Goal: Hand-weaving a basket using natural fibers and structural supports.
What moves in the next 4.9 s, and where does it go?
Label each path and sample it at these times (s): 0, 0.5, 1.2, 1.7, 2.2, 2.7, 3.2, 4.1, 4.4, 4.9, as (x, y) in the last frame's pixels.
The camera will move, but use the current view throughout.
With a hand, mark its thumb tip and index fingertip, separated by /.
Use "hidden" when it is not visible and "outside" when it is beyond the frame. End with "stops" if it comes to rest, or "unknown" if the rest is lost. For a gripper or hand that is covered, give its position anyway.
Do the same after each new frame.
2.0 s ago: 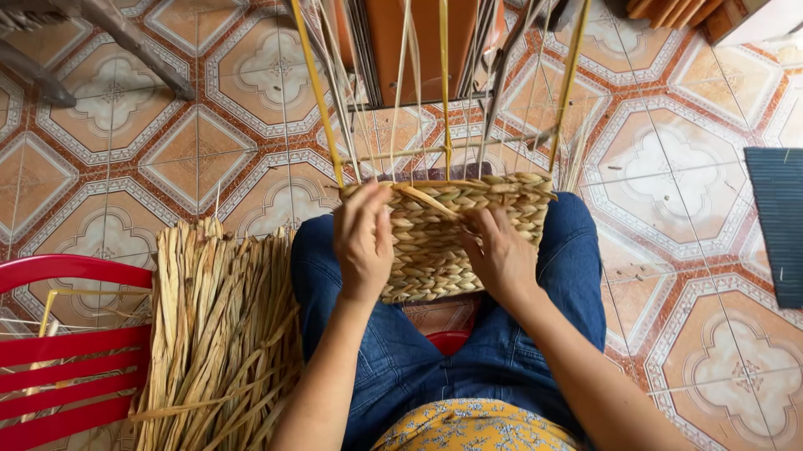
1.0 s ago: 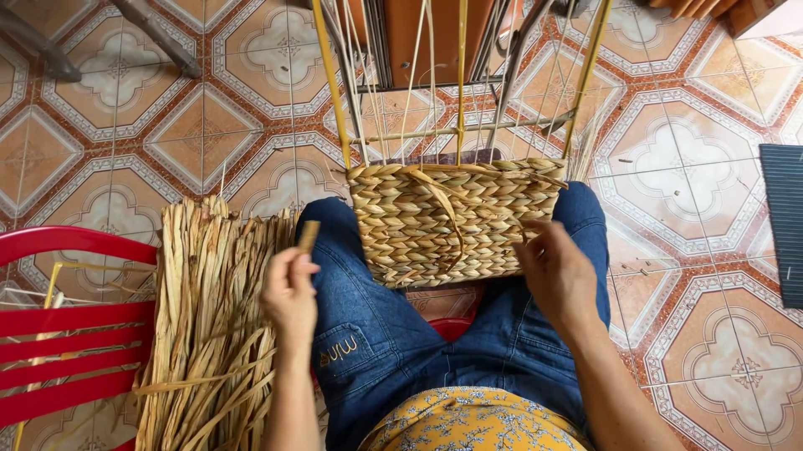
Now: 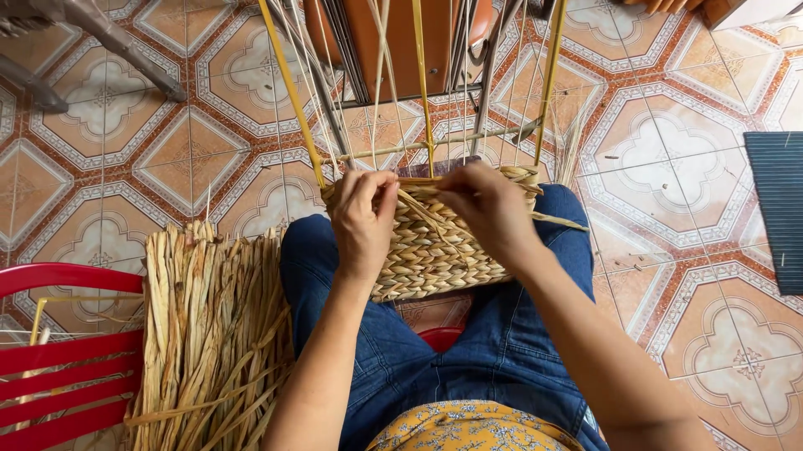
short dried fiber strand: (483, 200) (488, 192) (495, 195) (486, 213) (486, 221) (490, 225) (481, 162) (419, 154) (370, 142) (377, 158)
left hand: (394, 183)/(390, 180) (397, 202)/(392, 200) (414, 185)/(415, 183) (396, 180)/(395, 173) (417, 183)/(427, 178) (412, 182)/(404, 164) (424, 186)/(420, 185) (426, 173)/(425, 167) (426, 182)/(427, 179) (425, 178)/(424, 176)
right hand: (443, 197)/(447, 187) (398, 183)/(407, 172) (466, 164)/(458, 145) (417, 177)/(415, 169) (437, 194)/(446, 169) (437, 230)/(446, 220) (451, 189)/(457, 177) (448, 171)/(444, 157) (439, 168)/(440, 166) (460, 168)/(461, 161)

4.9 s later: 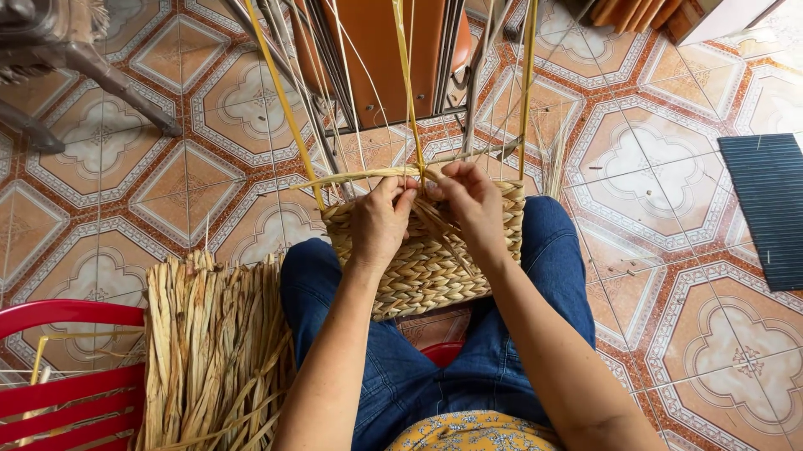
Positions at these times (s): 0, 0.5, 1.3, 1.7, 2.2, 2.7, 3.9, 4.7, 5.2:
short dried fiber strand: (366, 174) (437, 194) (517, 195) (475, 185) (452, 222) (493, 252) (510, 143) (485, 187) (531, 180)
left hand: (414, 191)/(413, 189) (372, 201)/(373, 193) (398, 202)/(428, 189) (435, 193)/(432, 192) (426, 191)/(424, 184) (442, 201)/(448, 185) (440, 191)/(442, 184) (447, 176)/(450, 180) (443, 179)/(440, 160)
right hand: (446, 179)/(447, 172) (451, 197)/(450, 194) (444, 226)/(454, 215) (478, 191)/(472, 174) (444, 176)/(441, 172) (460, 203)/(473, 177) (462, 173)/(458, 169) (497, 189)/(521, 190) (479, 212)/(483, 200)

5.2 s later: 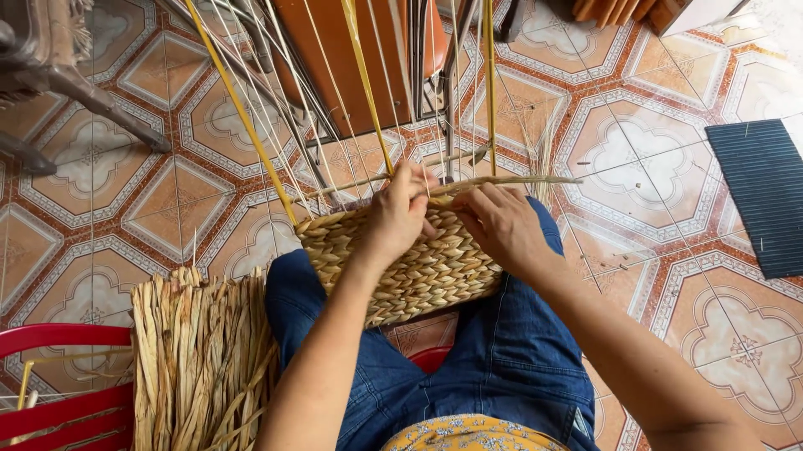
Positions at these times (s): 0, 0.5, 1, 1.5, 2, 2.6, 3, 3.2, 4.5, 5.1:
short dried fiber strand: (504, 180) (462, 192) (468, 257) (475, 251) (471, 208) (458, 178) (497, 177) (490, 187) hidden hidden
left hand: (419, 184)/(415, 165) (438, 195)/(434, 190) (440, 188)/(442, 190) (431, 199)/(435, 180) (444, 181)/(441, 172) (444, 185)/(447, 182) (462, 189)/(467, 180) (466, 182)/(468, 181) (466, 183)/(462, 181) (470, 175)/(469, 178)
right hand: (455, 215)/(458, 203) (458, 199)/(457, 176) (456, 201)/(460, 180) (484, 188)/(479, 186) (482, 217)/(483, 208) (479, 166)/(474, 173) (503, 181)/(504, 165) (511, 183)/(511, 179) (490, 182)/(482, 166) (484, 192)/(485, 176)

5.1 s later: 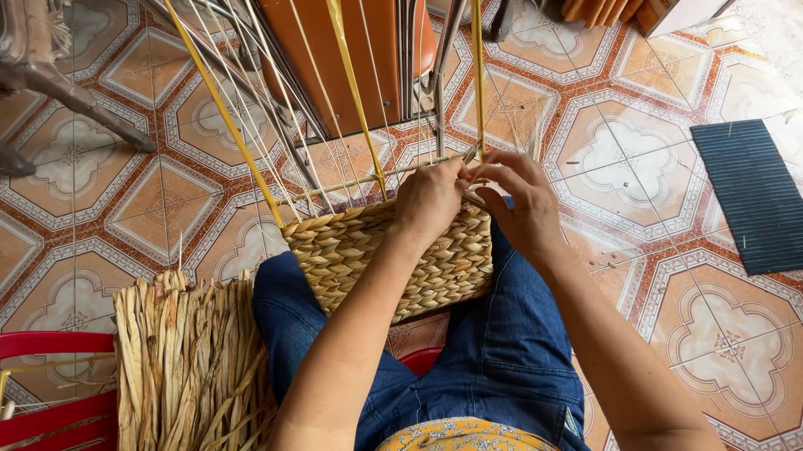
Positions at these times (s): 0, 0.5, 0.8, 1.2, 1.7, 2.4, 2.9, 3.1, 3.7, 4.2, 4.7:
long dried fiber strand: hidden hidden hidden hidden (214, 353) (247, 297) (614, 189) (653, 238) (610, 205) (653, 208) (606, 205)
left hand: (463, 175)/(462, 177) (456, 176)/(461, 171) (386, 228)/(393, 216) (344, 298)/(349, 288) (216, 300)/(214, 291) (262, 220)/(263, 204) (422, 218)/(424, 208) (450, 194)/(447, 183) (459, 183)/(457, 177) (460, 172)/(454, 167) (481, 186)/(473, 183)
right hand: (476, 191)/(477, 175) (481, 183)/(492, 182) (505, 175)/(503, 174) (441, 233)/(439, 201) (437, 236)/(431, 204) (414, 240)/(407, 220) (614, 175)/(596, 164) (627, 172)/(619, 163) (476, 176)/(476, 165) (477, 177)/(489, 170) (492, 160)/(500, 159)

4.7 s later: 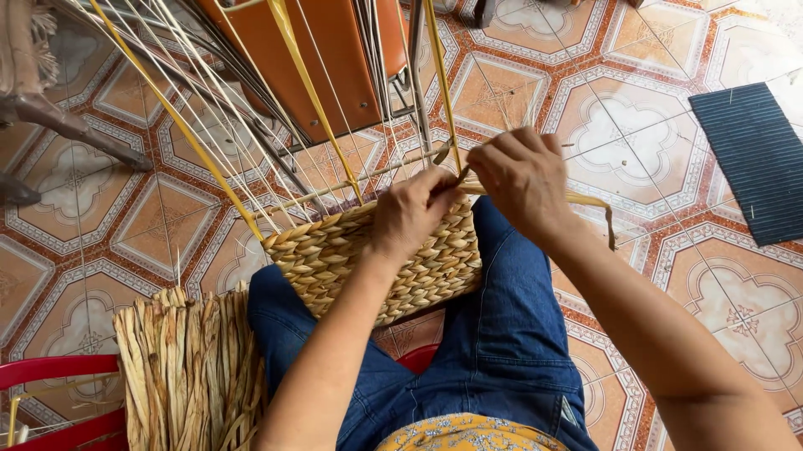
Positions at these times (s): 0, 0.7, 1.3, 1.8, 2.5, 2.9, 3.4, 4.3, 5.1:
long dried fiber strand: (590, 200) (500, 193) (498, 195) (485, 184) (403, 173) (359, 168) (346, 186) (424, 278) (398, 321)
left hand: (460, 189)/(452, 187) (457, 169)/(451, 174) (449, 172)/(440, 160) (461, 183)/(461, 169) (450, 180)/(455, 158) (429, 164)/(428, 158) (469, 192)/(455, 185) (404, 316)/(416, 326) (440, 175)/(434, 164)
right hand: (470, 162)/(478, 160) (470, 152)/(460, 155) (490, 142)/(486, 143) (478, 183)/(481, 165) (463, 168)/(463, 157) (469, 189)/(442, 161) (462, 175)/(447, 176) (477, 183)/(464, 165) (457, 165)/(453, 155)

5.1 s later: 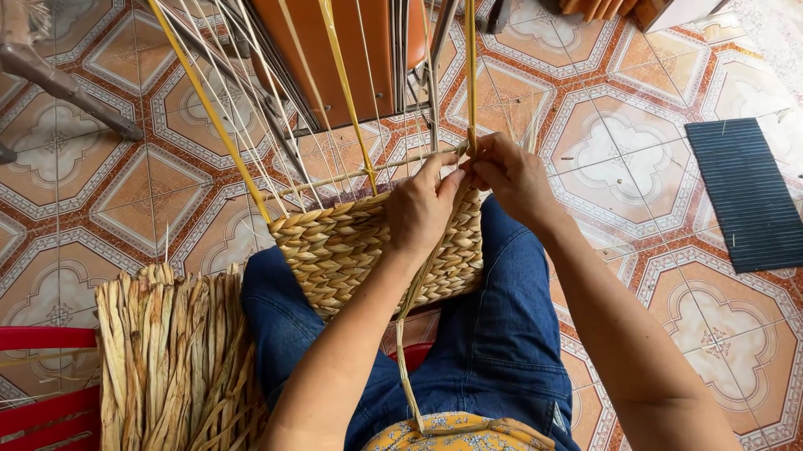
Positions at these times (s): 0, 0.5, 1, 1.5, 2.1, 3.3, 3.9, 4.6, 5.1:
long dried fiber strand: (404, 313) (404, 315) (401, 315) (399, 316) (401, 317) (419, 313) (419, 312) (341, 335) (363, 231)
flat dried fiber strand: hidden hidden hidden hidden (221, 316) (317, 268) (312, 260) (306, 267) (305, 267)
left hand: (459, 172)/(453, 160) (442, 181)/(428, 174) (314, 229)/(314, 214) (207, 317)/(208, 315) (214, 290)/(209, 290) (460, 177)/(458, 167) (464, 175)/(454, 169) (423, 207)/(426, 185) (440, 179)/(446, 169)
right hand: (477, 164)/(473, 153) (457, 175)/(455, 166) (455, 165)/(459, 159) (454, 161)/(456, 157) (455, 163)/(457, 159) (481, 187)/(486, 183) (474, 192)/(481, 186) (459, 173)/(459, 160) (451, 164)/(451, 160)

